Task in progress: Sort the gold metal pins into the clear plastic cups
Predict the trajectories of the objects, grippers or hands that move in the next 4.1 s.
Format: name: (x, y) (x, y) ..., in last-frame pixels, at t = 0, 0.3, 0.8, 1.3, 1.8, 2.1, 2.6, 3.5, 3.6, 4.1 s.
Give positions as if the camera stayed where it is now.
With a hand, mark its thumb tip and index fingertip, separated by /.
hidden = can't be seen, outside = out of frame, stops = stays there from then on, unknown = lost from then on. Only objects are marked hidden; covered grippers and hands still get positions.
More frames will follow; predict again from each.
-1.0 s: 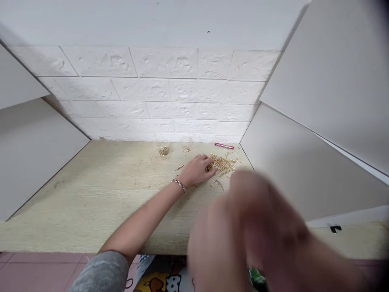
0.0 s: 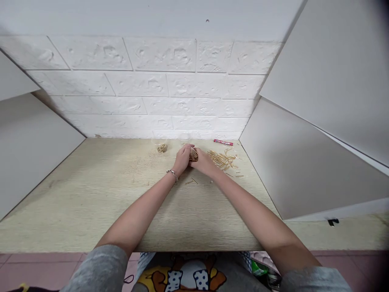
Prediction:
left hand: (190, 146)/(195, 148) (190, 148)/(196, 149) (190, 146)/(196, 149) (192, 146)/(196, 152) (192, 146)/(196, 151) (192, 146)/(197, 151) (195, 148)/(198, 152) (194, 147)/(196, 155) stops
right hand: (189, 163)/(191, 151) (191, 163)/(193, 154) (193, 164)/(194, 152) (191, 162)/(195, 152) (193, 161)/(195, 152) (194, 161)/(196, 152) (196, 161)/(197, 151) stops

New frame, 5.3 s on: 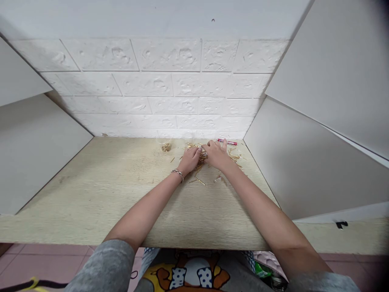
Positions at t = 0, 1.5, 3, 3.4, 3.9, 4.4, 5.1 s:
clear plastic cup: (203, 152) (203, 152) (197, 147) (191, 145) (170, 153) (178, 157) (180, 158)
bunch of gold metal pins: (203, 157) (203, 160) (193, 161) stops
left hand: (201, 148)/(202, 156) (200, 149)/(202, 149) (192, 145)/(191, 136) (192, 143)/(177, 132) (181, 154)/(157, 138) (188, 163)/(172, 141) (191, 165)/(180, 148)
right hand: (208, 158)/(203, 150) (209, 151)/(203, 148) (202, 149)/(204, 138) (196, 140)/(190, 138) (194, 163)/(196, 161) (196, 155)/(196, 160) (190, 151)/(187, 150)

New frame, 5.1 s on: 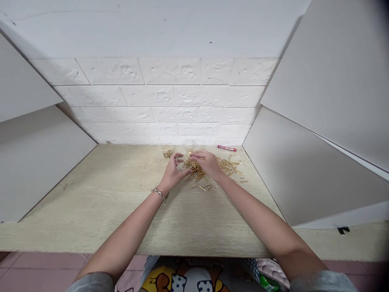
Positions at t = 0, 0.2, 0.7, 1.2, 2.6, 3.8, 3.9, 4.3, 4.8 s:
left hand: (192, 171)/(182, 155) (191, 170)/(182, 155) (186, 169)/(183, 153) (183, 168)/(184, 154) (183, 172)/(191, 158) (182, 168)/(182, 153) (182, 168)/(183, 153) (185, 171)/(187, 156) (186, 171)/(185, 155)
right hand: (191, 157)/(189, 157) (195, 156)/(192, 155) (195, 168)/(196, 168) (196, 167)/(197, 170) (190, 167)/(188, 167) (199, 158)/(198, 161) (195, 158)/(195, 160) (189, 166)/(189, 169) (197, 159)/(196, 161)

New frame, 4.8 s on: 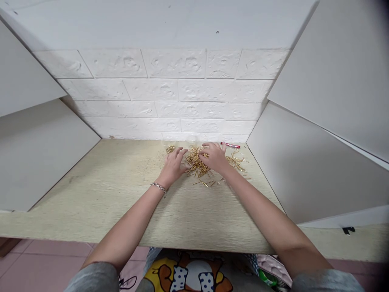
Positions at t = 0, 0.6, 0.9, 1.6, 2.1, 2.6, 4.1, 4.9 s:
right hand: (200, 155)/(198, 157) (205, 159)/(204, 159) (207, 158)/(205, 160) (205, 158)/(204, 160) (192, 161)/(191, 161) (192, 162)/(191, 164) (206, 183)/(206, 181) (197, 156)/(196, 158)

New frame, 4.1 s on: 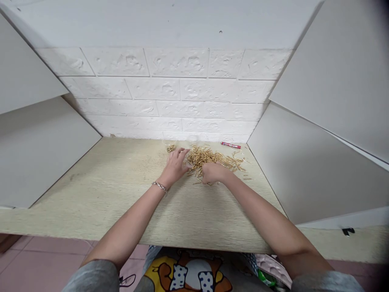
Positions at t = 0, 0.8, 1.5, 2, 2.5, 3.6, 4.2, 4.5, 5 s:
left hand: (189, 166)/(190, 151) (194, 168)/(192, 151) (189, 167)/(192, 151) (190, 166)/(189, 150) (191, 167)/(189, 151) (194, 172)/(196, 156) (192, 169)/(193, 153) (192, 169)/(193, 154) (194, 172)/(196, 155)
right hand: (206, 182)/(206, 181) (198, 155)/(197, 157) (194, 161)/(193, 162) (202, 170)/(205, 170) (207, 178)/(206, 180) (202, 162)/(202, 164) (202, 181)/(200, 183) (204, 183)/(203, 185) (202, 166)/(201, 167)

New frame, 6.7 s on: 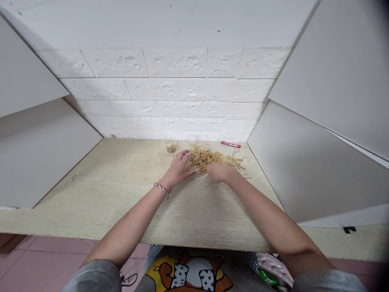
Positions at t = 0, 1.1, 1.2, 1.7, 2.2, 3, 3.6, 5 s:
right hand: (212, 181)/(212, 180) (200, 167)/(198, 171) (200, 170)/(198, 174) (200, 171)/(198, 174) (200, 170)/(198, 172) (202, 167)/(200, 171) (209, 164)/(205, 163) (197, 159)/(196, 161)

